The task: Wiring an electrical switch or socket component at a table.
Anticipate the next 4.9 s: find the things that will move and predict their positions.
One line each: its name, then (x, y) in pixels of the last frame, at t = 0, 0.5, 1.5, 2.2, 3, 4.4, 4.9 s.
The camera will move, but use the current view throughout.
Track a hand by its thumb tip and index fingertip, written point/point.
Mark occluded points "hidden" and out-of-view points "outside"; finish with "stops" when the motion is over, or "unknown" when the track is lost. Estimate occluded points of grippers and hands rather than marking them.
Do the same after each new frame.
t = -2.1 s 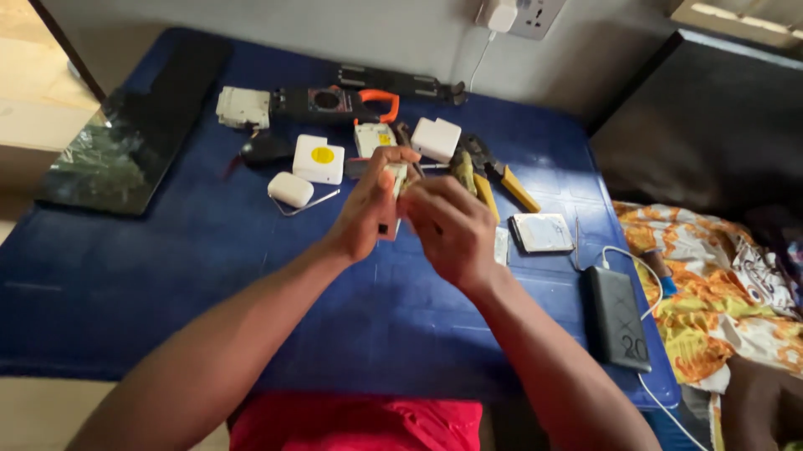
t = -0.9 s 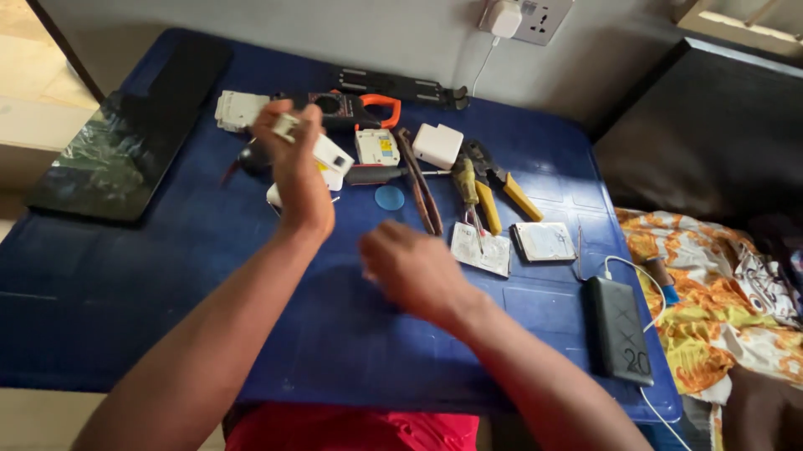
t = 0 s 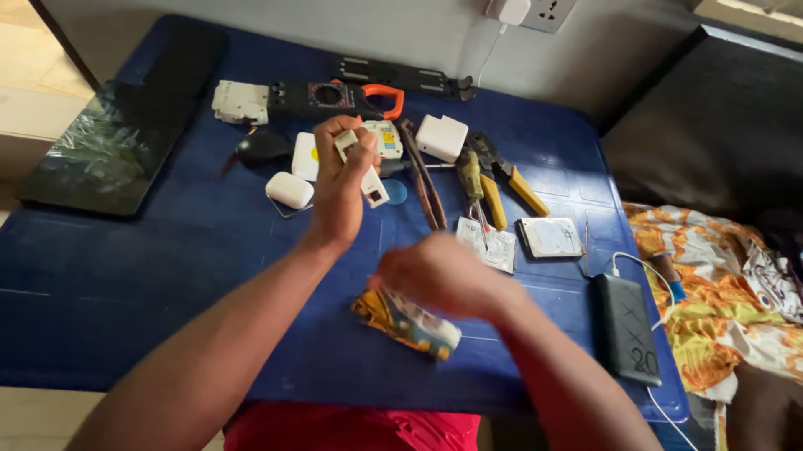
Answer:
yellow-handled screwdriver: (472, 183) (472, 183) (472, 183) (467, 179) (472, 184) (490, 162) (485, 147)
left hand: (367, 138)/(357, 123) (372, 140)/(369, 124) (383, 145)/(376, 129) (377, 141)/(372, 126) (382, 144)/(377, 135) (364, 132)/(363, 124) (337, 122)/(347, 122)
right hand: (383, 294)/(381, 289) (477, 201)/(474, 202) (450, 210)/(473, 180) (466, 206)/(468, 205) (470, 182)/(483, 181) (480, 172)/(465, 156) (532, 151)/(458, 128)

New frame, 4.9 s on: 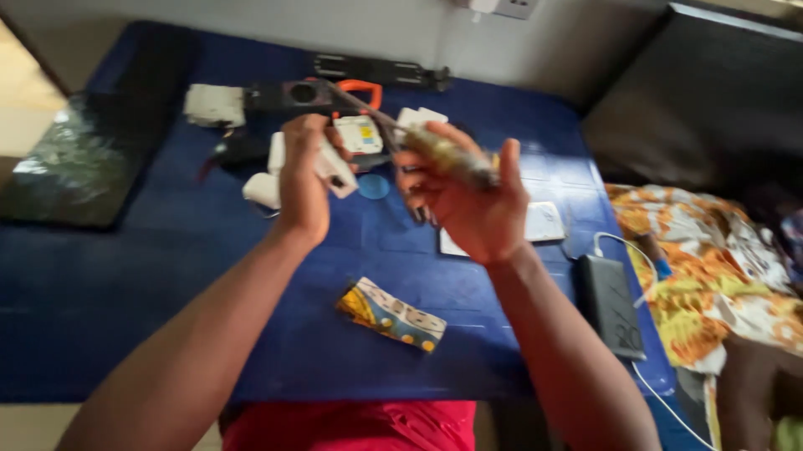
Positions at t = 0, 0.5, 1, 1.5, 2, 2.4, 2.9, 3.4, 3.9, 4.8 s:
white circuit breaker: (331, 163) (329, 166) (324, 163) (229, 121) (294, 124) (303, 121) (279, 122) (243, 100) (218, 106) (180, 162)
yellow-handled screwdriver: (429, 145) (428, 166) (506, 130) (462, 169) hidden hidden hidden hidden (447, 189) (447, 189)
small red-handled brush: (208, 163) (208, 163) (208, 163) (208, 163) (208, 163) (208, 163) (208, 163) (208, 163) (208, 163) (217, 182)
black and red screwdriver: hidden hidden (368, 167) (368, 167) (368, 167) (360, 150) (358, 171) (356, 163) stops
left hand: (313, 127)/(323, 126) (312, 125)/(321, 124) (310, 121)/(315, 120) (187, 64)/(214, 71) (303, 79)/(305, 98) (324, 83)/(315, 101) (301, 87)/(294, 101) (247, 49)/(246, 66) (218, 51)/(223, 73) (184, 110)/(186, 133)
right hand: (504, 145)/(431, 125) (426, 172)/(419, 124) (498, 140)/(509, 114) (463, 183)/(469, 170) (424, 169)/(428, 146) (391, 174)/(380, 144) (406, 192)/(403, 192) (363, 154)/(366, 116) (273, 145)/(264, 129) (231, 186)/(214, 183)

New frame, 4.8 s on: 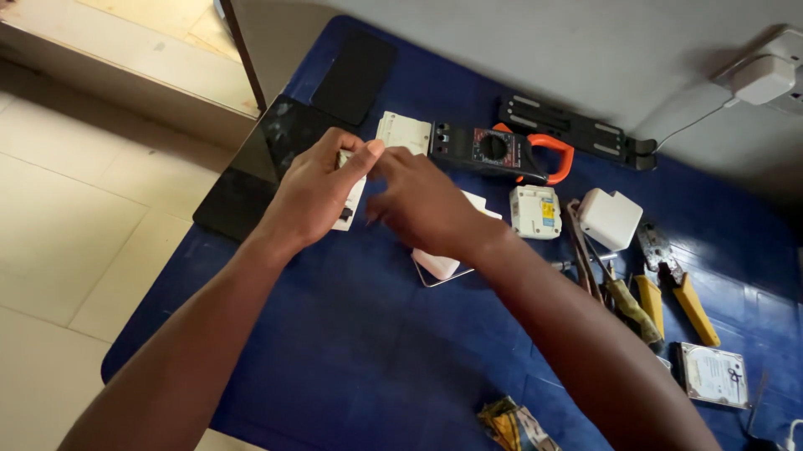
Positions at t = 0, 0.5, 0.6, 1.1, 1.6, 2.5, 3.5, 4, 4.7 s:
white circuit breaker: (350, 192) (348, 191) (349, 194) (463, 251) (529, 283) (549, 281) (583, 321) (585, 325) (587, 331)
small red-handled brush: (375, 218) hidden hidden hidden hidden hidden outside outside outside
left hand: (376, 146)/(361, 156) (372, 149)/(357, 153) (369, 140)/(361, 147) (492, 189)/(497, 199) (562, 252)/(571, 240) (555, 295)/(556, 238) (570, 322)/(582, 317) (560, 323)/(602, 318) (559, 325)/(604, 325)
right hand: (386, 224)/(371, 217) (374, 225)/(368, 211) (386, 221)/(378, 210) (513, 267)/(521, 252) (595, 299)/(602, 281) (757, 342)/(753, 329) outside outside/(682, 446) outside/(688, 445)

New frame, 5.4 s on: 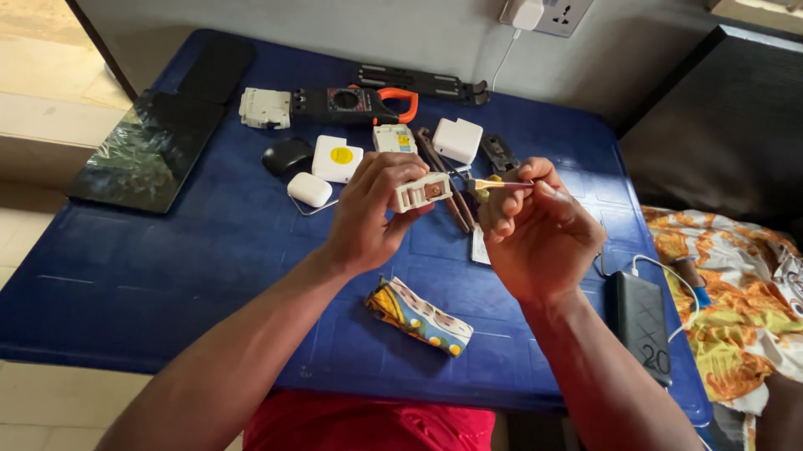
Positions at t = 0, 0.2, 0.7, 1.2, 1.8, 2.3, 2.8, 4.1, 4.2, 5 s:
white circuit breaker: (422, 190) (437, 172) (440, 151) (437, 162) (436, 160) (433, 161) (438, 164) (446, 172) stops
small red-handled brush: (512, 185) (517, 164) (473, 135) (477, 155) (479, 177) (480, 173) (486, 173) (502, 185) (506, 182) (521, 174)
left hand: (430, 206)/(423, 174) (439, 185)/(435, 152) (441, 164)/(437, 131) (451, 182)/(441, 142) (450, 179)/(435, 143) (447, 178)/(430, 141) (450, 183)/(433, 146) (451, 187)/(443, 152) stops
right hand: (547, 188)/(529, 176) (555, 162)/(536, 166) (487, 127)/(500, 115) (479, 157)/(478, 151) (459, 172)/(462, 170) (459, 169)/(464, 165) (473, 168)/(480, 167) (466, 174)/(478, 179) (467, 172)/(476, 177) (463, 173)/(492, 170)

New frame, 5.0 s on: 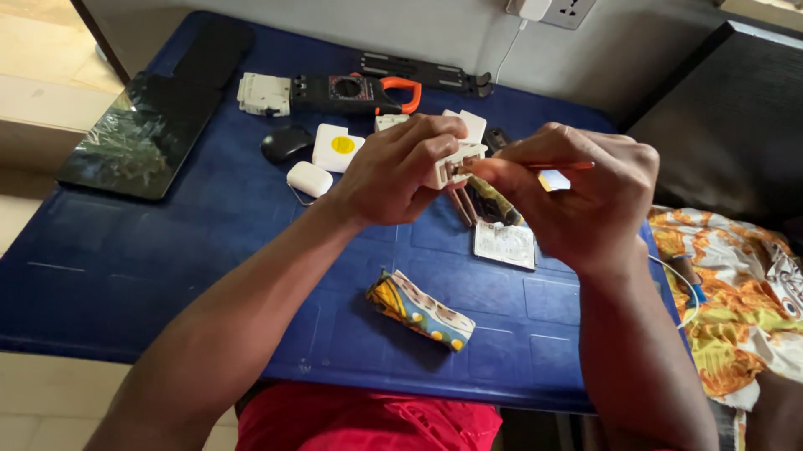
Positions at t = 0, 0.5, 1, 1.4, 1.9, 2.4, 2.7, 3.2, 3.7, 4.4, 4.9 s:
small red-handled brush: (533, 167) (521, 167) (517, 170) (517, 174) (512, 179) (518, 170) (517, 175) (514, 180) (517, 180) (563, 167) (526, 158)
right hand: (475, 165)/(504, 163) (470, 166)/(497, 168) (469, 167)/(489, 169) (469, 168)/(487, 169) (459, 178)/(484, 173) (468, 168)/(490, 164) (466, 175)/(486, 171) (461, 183)/(480, 172) (463, 182)/(481, 173) (537, 147)/(537, 169) (545, 135)/(578, 99)

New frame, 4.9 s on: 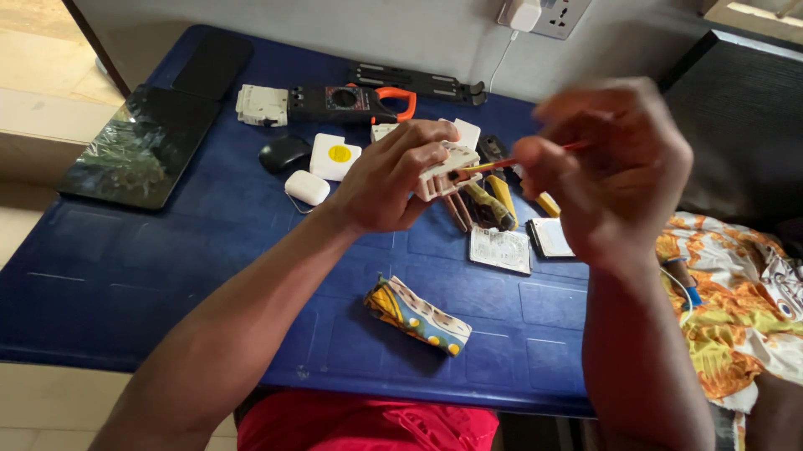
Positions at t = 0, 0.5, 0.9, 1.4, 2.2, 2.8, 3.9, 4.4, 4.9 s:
small red-handled brush: (514, 162) (505, 180) (501, 184) (496, 183) (499, 187) stops
left hand: (442, 183)/(442, 155) (457, 193)/(439, 154) (456, 192)/(441, 157) (457, 195)/(443, 156) (455, 196)/(443, 157) (457, 197)/(443, 159) (457, 198)/(445, 159) (458, 202)/(445, 160) (453, 192)/(448, 159)
right hand: (532, 139)/(563, 103) (478, 182)/(489, 169) (463, 187)/(483, 162) (467, 184)/(480, 161) (466, 187)/(478, 173) (466, 187)/(479, 174) (467, 183)/(477, 170) (467, 179)/(480, 164) (474, 179)/(480, 138)

